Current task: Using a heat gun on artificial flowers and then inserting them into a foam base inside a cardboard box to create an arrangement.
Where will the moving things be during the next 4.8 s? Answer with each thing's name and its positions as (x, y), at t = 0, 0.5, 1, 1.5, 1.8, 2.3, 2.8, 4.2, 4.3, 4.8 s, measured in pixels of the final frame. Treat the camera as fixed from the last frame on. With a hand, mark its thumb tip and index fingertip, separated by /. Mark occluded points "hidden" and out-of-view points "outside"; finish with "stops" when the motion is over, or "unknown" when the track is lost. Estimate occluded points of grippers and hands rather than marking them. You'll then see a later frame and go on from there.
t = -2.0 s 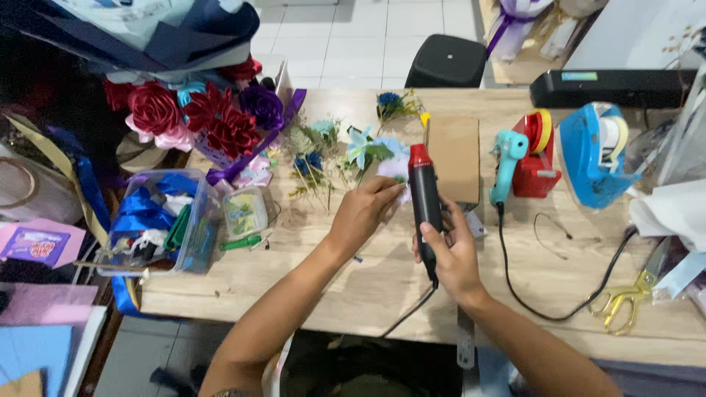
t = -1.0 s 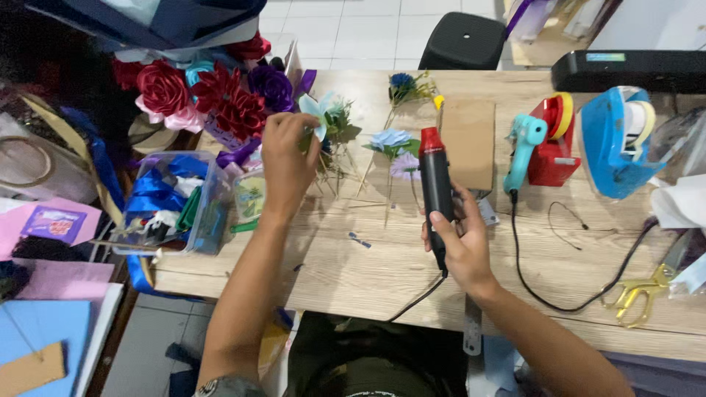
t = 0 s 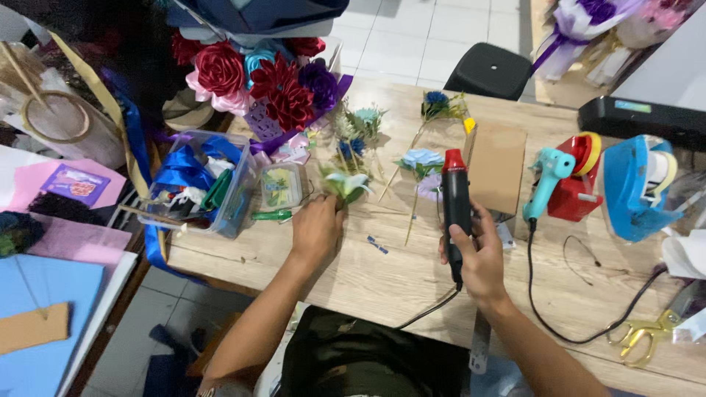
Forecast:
black and red heat gun: (457, 210) (453, 212) (416, 229) (409, 236) (412, 230) (405, 238) (404, 241) (405, 237) (415, 230) (417, 230)
light blue artificial lily with leaves: (346, 185) (371, 155) (359, 169) (352, 167) (359, 165) (365, 177) (368, 175) (372, 162) (366, 153) (360, 143)
left hand: (342, 213)/(332, 213) (346, 168)/(351, 164) (329, 166)/(335, 156) (336, 163)/(345, 153) (337, 162)/(344, 160) (344, 166)/(348, 161) (342, 169)/(350, 164) (341, 170)/(348, 163) (333, 166)/(338, 158) (327, 159)/(328, 157)
right hand: (454, 227)/(463, 201) (452, 228)/(461, 201) (425, 252)/(424, 214) (418, 262)/(415, 219) (423, 258)/(421, 217) (420, 265)/(415, 227) (414, 264)/(411, 224) (414, 260)/(413, 225) (423, 252)/(423, 218) (424, 251)/(423, 219)

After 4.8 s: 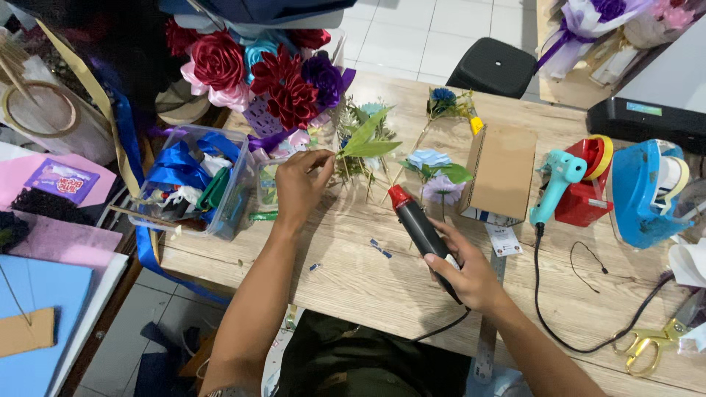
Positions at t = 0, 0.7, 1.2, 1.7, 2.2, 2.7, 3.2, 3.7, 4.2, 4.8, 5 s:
light blue artificial lily with leaves: (366, 142) (368, 157) (371, 166) (361, 166) (360, 167) (361, 165) (362, 151) (356, 130) (366, 136) (371, 146) (374, 149)
left hand: (331, 159)/(332, 157) (335, 159)/(339, 152) (342, 161)/(346, 160) (334, 155)/(340, 157) (335, 157)/(341, 159) (334, 156)/(338, 158) (329, 155)/(331, 154) (333, 155)/(335, 155) (342, 166)/(341, 166) (370, 183)/(373, 189) (368, 188)/(372, 189)

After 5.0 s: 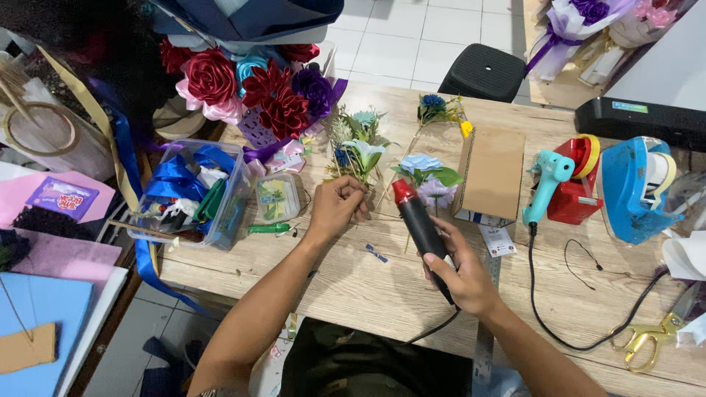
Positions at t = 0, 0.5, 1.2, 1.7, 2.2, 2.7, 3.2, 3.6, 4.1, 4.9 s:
light blue artificial lily with leaves: (365, 154) (381, 159) (378, 152) (380, 154) (362, 142) (359, 143) (361, 143) (351, 140) (370, 145) (368, 139)
left hand: (362, 193)/(365, 194) (368, 192)/(370, 196) (364, 187)/(364, 191) (360, 182)/(365, 187) (357, 179)/(364, 184) (356, 178)/(362, 180) stops

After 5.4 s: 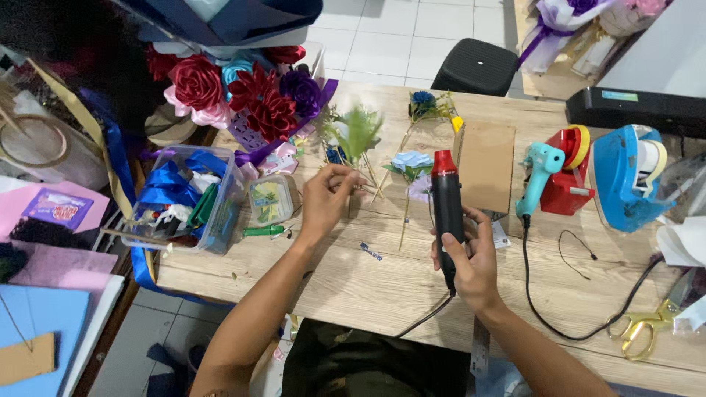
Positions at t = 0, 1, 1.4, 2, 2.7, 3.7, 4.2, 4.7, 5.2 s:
black and red heat gun: (447, 213) (451, 211) (449, 213) (447, 214) (445, 213) (442, 215) (432, 220) (423, 225) (412, 236)
light blue artificial lily with leaves: (359, 133) (438, 160) stops
pale green artificial fern sprig: (334, 129) (334, 129) (334, 129) (340, 141) (293, 153) stops
dark blue artificial flower: (335, 153) (335, 153) (335, 153) (335, 153) (335, 153) (349, 148) (340, 158) (352, 160) (361, 164)
left hand: (356, 173)/(356, 172) (345, 166)/(328, 161) (336, 171)/(327, 164) (362, 173)/(354, 173) (328, 177)/(324, 171) (348, 169)/(344, 158) (327, 177)/(333, 167) (332, 181)/(342, 147) (343, 171)/(346, 167)
right hand: (449, 236)/(458, 211) (450, 230)/(461, 209) (449, 234)/(459, 210) (446, 236)/(457, 211) (446, 235)/(456, 211) (443, 236)/(452, 211) (435, 238)/(442, 214) (430, 249)/(435, 217) (421, 258)/(421, 225)

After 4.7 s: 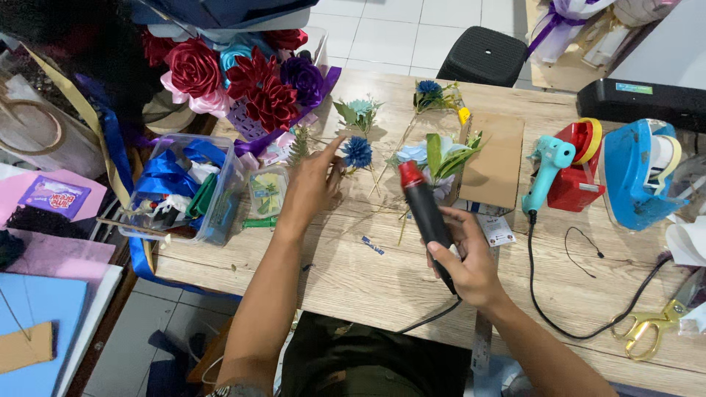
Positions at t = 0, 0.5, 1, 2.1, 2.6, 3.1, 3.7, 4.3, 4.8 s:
black and red heat gun: (428, 219) (417, 230) stops
dark blue artificial flower: (356, 152) (364, 155) (351, 135) (377, 147) (382, 152) (382, 151) (383, 150) (378, 145) (369, 145)
left hand: (335, 172)/(345, 137) (347, 162)/(350, 158) (345, 156)/(343, 152) (355, 170)/(361, 165) (363, 172)/(363, 168) (365, 172)/(361, 171) (363, 170)/(355, 167) (358, 168)/(344, 170) (359, 168)/(351, 181)
right hand: (435, 244)/(440, 212) (425, 253)/(425, 220) (427, 247)/(429, 216) (427, 249)/(426, 220) stops

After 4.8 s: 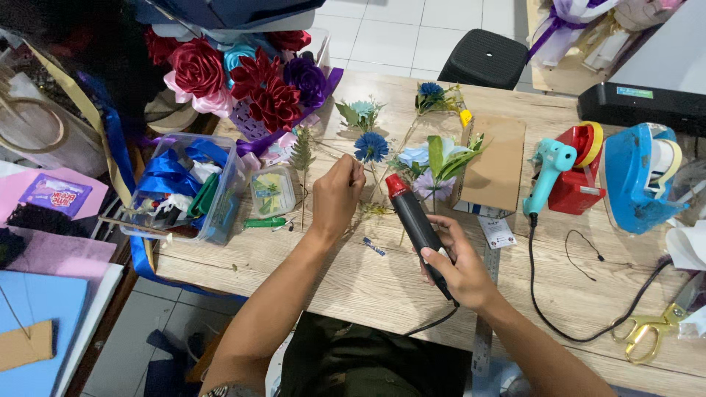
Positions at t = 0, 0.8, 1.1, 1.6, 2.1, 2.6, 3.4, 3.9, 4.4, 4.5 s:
dark blue artificial flower: (371, 147) (377, 154) (385, 156) (384, 156) (390, 159) (389, 158) (388, 158) (391, 161) (388, 157) (387, 156)
left hand: (361, 169)/(353, 183) (363, 175)/(360, 188) (373, 180)/(367, 189) (374, 180)/(367, 190) (379, 186)/(372, 193) (378, 183)/(369, 192) (375, 181)/(367, 190) (379, 186)/(371, 192) (375, 178)/(367, 191) (375, 178)/(365, 189)
right hand: (427, 250)/(425, 222) (424, 250)/(419, 225) (424, 243)/(416, 220) (430, 238)/(425, 217) (433, 233)/(428, 216) (430, 237)/(426, 217) stops

